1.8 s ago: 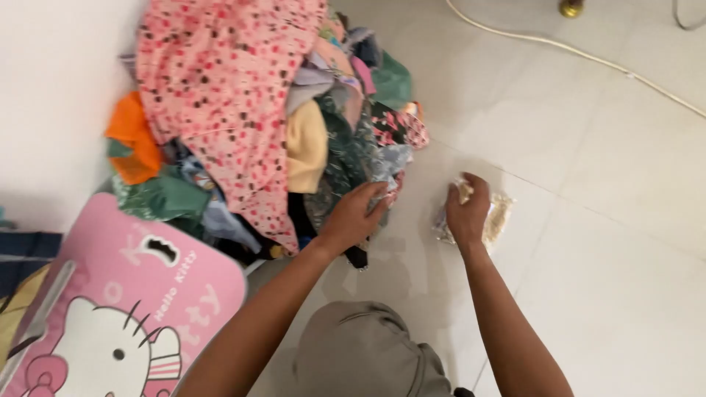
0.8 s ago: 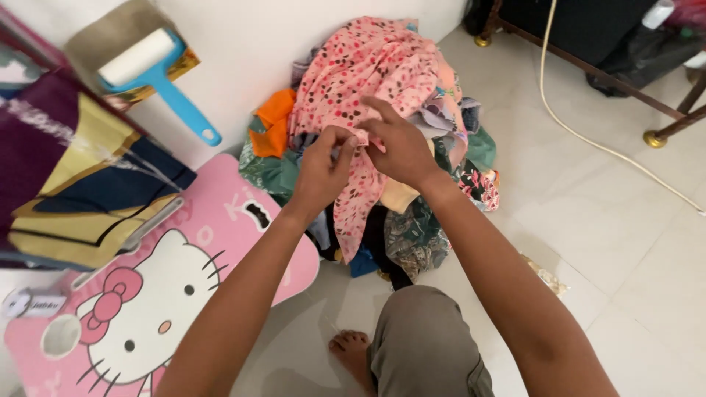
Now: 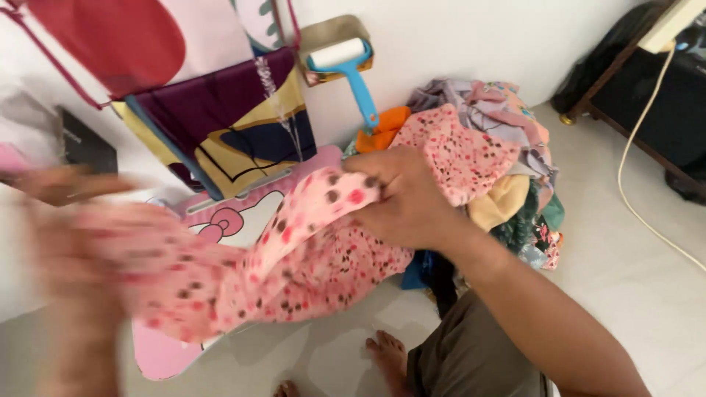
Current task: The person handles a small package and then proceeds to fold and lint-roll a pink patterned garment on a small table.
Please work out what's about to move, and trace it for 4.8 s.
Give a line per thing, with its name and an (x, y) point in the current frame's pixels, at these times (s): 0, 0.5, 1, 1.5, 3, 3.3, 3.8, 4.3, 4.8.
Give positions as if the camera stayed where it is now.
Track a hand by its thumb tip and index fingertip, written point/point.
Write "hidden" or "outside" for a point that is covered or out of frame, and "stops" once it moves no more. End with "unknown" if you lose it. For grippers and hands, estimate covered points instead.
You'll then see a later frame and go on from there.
pink dotted garment: (314, 243) (343, 239) (378, 201) (434, 164) (276, 279) (290, 274) (294, 276) (297, 274) (301, 277)
left hand: (267, 303)/(237, 236) (245, 232)/(256, 253) (315, 249)/(329, 235) (354, 250)/(330, 176) (184, 248)/(181, 223) (173, 256)/(170, 231) (231, 263)/(219, 207) (249, 228)/(263, 253) (285, 253)/(259, 228)
right hand: (338, 219)/(349, 203) (381, 220)/(373, 195) (448, 111)/(438, 100) (415, 139)/(414, 101) (273, 228)/(253, 206) (305, 210)/(310, 206) (281, 173)/(292, 177) (297, 159)/(301, 166) (300, 148)/(306, 157)

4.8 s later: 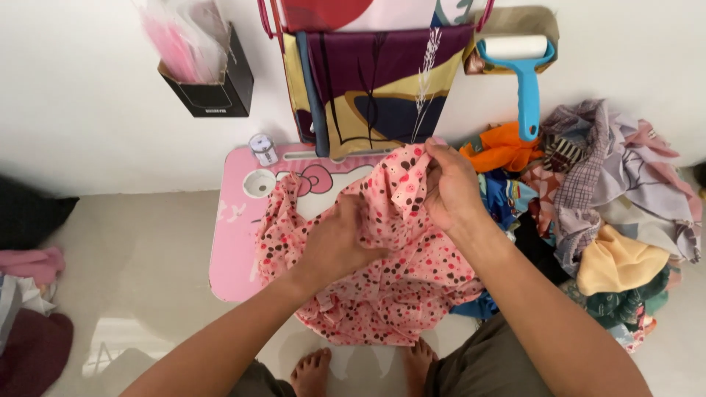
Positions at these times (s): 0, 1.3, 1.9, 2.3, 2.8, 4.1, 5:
pink dotted garment: (381, 265) (374, 255) (376, 253) (385, 265) (371, 266) (367, 275) (375, 262)
left hand: (379, 238)/(363, 205) (337, 208)/(344, 202) (317, 205)/(314, 191) (371, 243)/(368, 232) (348, 213)/(354, 204) (339, 229)/(341, 225) (306, 200)/(296, 200)
right hand: (433, 141)/(436, 152) (496, 134)/(495, 124) (451, 150)/(453, 150) (440, 159)/(443, 160) (388, 210)/(390, 203) (377, 220)/(373, 216) (413, 183)/(421, 185)

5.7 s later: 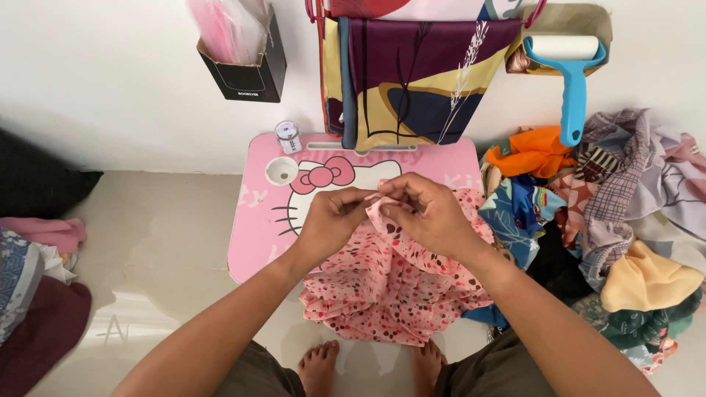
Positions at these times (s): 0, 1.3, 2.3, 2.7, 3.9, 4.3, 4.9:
pink dotted garment: (395, 276) (398, 274) (423, 264) (412, 240) (390, 260) (473, 252) (377, 280)
left hand: (372, 203)/(380, 196) (382, 220)/(373, 197) (375, 252)/(374, 248) (314, 217)/(321, 211) (320, 202)/(342, 190) (332, 252)/(343, 244) (404, 235)/(392, 215)
right hand: (384, 213)/(381, 199) (385, 210)/(383, 205) (569, 178)/(586, 179) outside/(680, 116) (428, 215)/(421, 210) (574, 184)/(573, 169) (416, 201)/(415, 197)

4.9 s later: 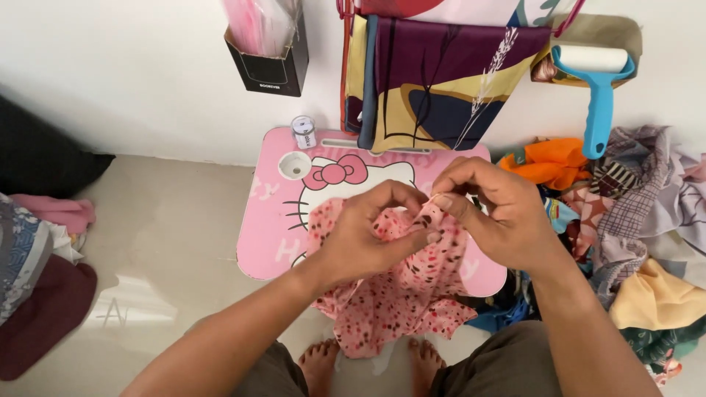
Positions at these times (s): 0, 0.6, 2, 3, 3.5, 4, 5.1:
pink dotted garment: (397, 281) (418, 255) (392, 283) (461, 260) (421, 274) (430, 272) (424, 278)
left hand: (427, 237)/(416, 215) (386, 237)/(375, 237) (375, 228)/(367, 238) (348, 264)/(348, 264) (420, 263)/(415, 235) (414, 263)/(415, 238) (391, 249)/(374, 267)
right hand: (441, 203)/(441, 198) (567, 128)/(565, 138) (416, 218)/(403, 223) (679, 159)/(629, 145) (473, 196)/(456, 196) (480, 194)/(460, 196) (448, 232)/(432, 192)

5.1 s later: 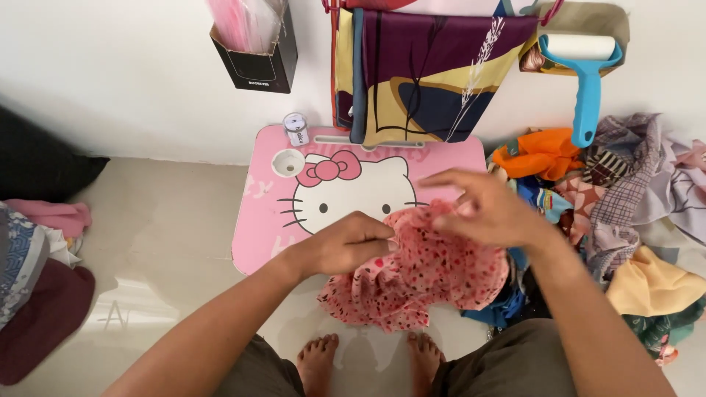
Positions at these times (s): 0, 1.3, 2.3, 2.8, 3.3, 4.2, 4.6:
pink dotted garment: (419, 270) (460, 248) (480, 249) (482, 253) (473, 248) (402, 276) (407, 271)
left hand: (386, 243)/(369, 261) (356, 254)/(349, 252) (378, 263)/(393, 255) (375, 262)/(390, 253) (361, 274)/(354, 270) (361, 263)/(347, 258) (353, 249)/(352, 242)
right hand: (442, 224)/(426, 185) (616, 140)/(619, 140) (644, 147)/(644, 152) (634, 174)/(634, 179) (614, 143)/(614, 142) (381, 248)/(378, 233) (403, 225)/(403, 220)

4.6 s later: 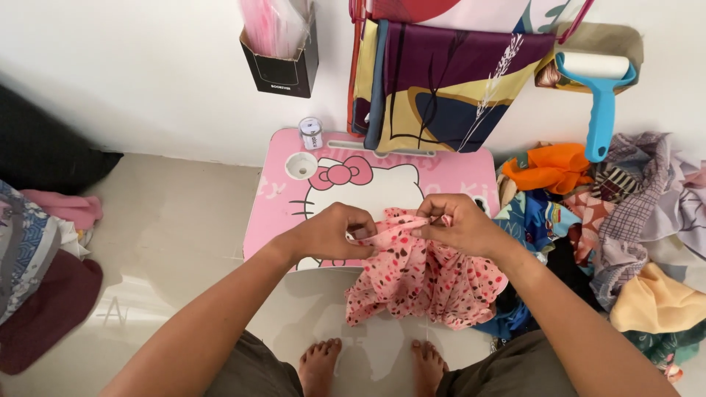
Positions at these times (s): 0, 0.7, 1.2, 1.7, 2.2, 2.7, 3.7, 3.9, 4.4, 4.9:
left hand: (369, 252)/(368, 244) (391, 257)/(390, 250) (386, 249)/(384, 243) (383, 244)/(382, 237) (380, 230)/(385, 219) (385, 229)/(386, 207) (387, 224)/(387, 205) (385, 224)/(386, 205) (387, 234)/(397, 218) (386, 239)/(398, 223)
right hand: (418, 230)/(419, 225) (403, 254)/(404, 247) (410, 242)/(415, 238) (413, 236)/(417, 235) (416, 231)/(419, 230) (418, 230)/(421, 228) (421, 229)/(425, 228) (420, 231)/(424, 230) (422, 227)/(415, 224) (419, 229)/(407, 234)

